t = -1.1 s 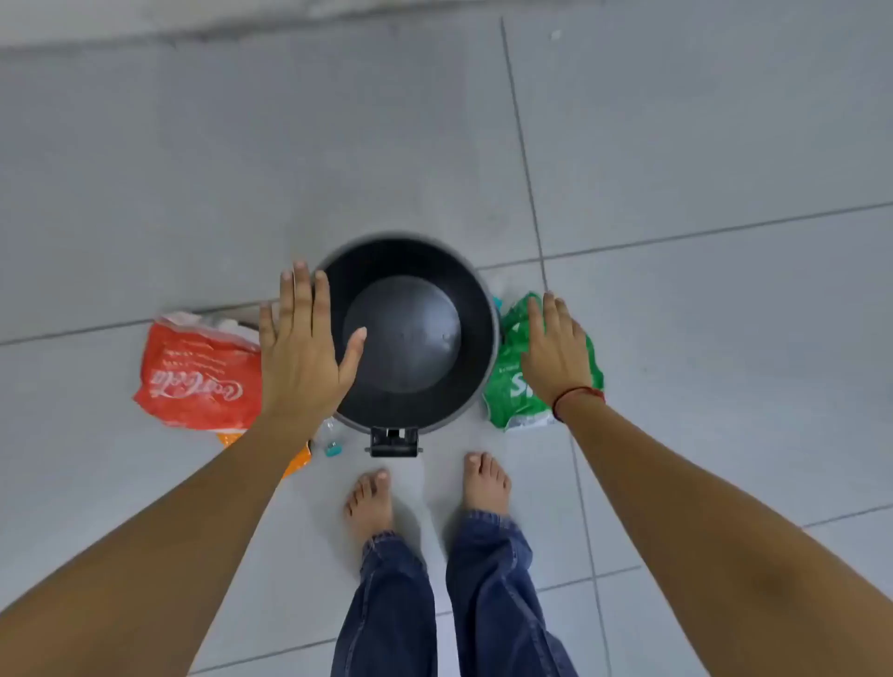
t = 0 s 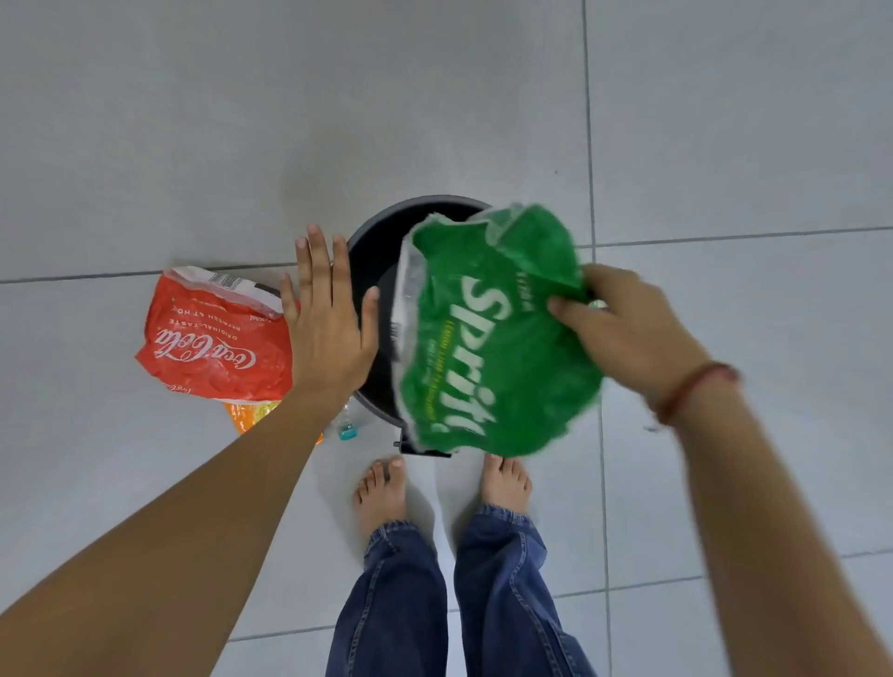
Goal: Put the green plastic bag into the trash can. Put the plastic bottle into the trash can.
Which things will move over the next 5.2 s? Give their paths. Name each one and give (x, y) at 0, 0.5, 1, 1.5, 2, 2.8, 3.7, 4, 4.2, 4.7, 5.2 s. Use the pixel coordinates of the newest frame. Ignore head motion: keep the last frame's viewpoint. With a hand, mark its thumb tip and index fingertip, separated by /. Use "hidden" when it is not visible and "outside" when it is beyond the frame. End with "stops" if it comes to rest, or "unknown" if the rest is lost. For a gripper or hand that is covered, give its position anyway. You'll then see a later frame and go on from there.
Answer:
green Sprite plastic bag: (491, 332) (435, 328) (445, 313) (442, 322) stops
clear plastic bottle with teal label: hidden hidden hidden hidden hidden (440, 299) (443, 271) stops
small green wrapper: hidden (577, 333) (577, 333) (577, 333) (577, 333) (577, 333) (575, 311) (547, 259) (411, 273) (459, 319) (454, 315)
right hand: (556, 298)/(551, 296) (480, 280)/(475, 245) (412, 366)/(430, 304) (547, 206)/(535, 188) (509, 419)/(507, 393) (446, 282)/(484, 263) (583, 314)/(588, 310) (530, 269)/(555, 236) (435, 295)/(449, 258) (424, 353)/(440, 304) (509, 259)/(545, 207)

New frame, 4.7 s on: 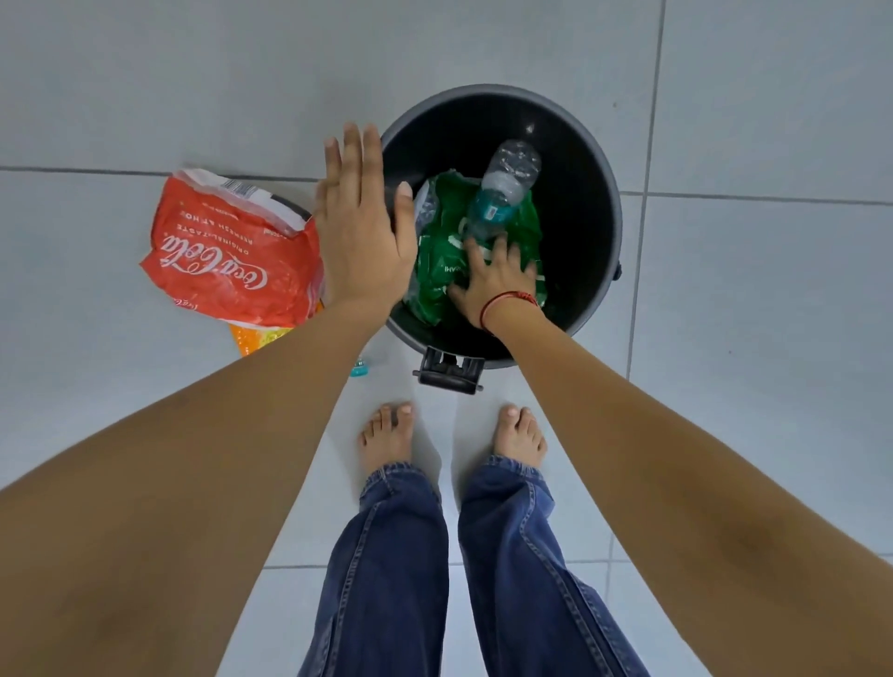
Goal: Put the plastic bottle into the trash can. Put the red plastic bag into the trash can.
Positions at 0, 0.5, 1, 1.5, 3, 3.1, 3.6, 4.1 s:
small green wrapper: (495, 248) (500, 226) (500, 226) (500, 226) (500, 226) (500, 226) hidden hidden
clear plastic bottle with teal label: (360, 363) (360, 363) (360, 363) (263, 264) hidden hidden hidden hidden
red Coca-Cola plastic bag: (234, 251) (234, 251) (234, 251) (234, 251) (401, 258) (394, 234) (471, 250) (479, 254)
left hand: (398, 182)/(361, 127) (410, 202)/(368, 141) (376, 371)/(354, 348) (398, 392)/(375, 372) (408, 413)/(404, 385) (456, 326)/(450, 278) (537, 301)/(516, 250) (408, 421)/(400, 392)
right hand: (451, 285)/(473, 234) (567, 172)/(618, 111) (561, 167)/(625, 109) (561, 165)/(618, 111) (580, 159)/(624, 109) (582, 157)/(628, 105) (575, 158)/(625, 107) (564, 162)/(624, 105)

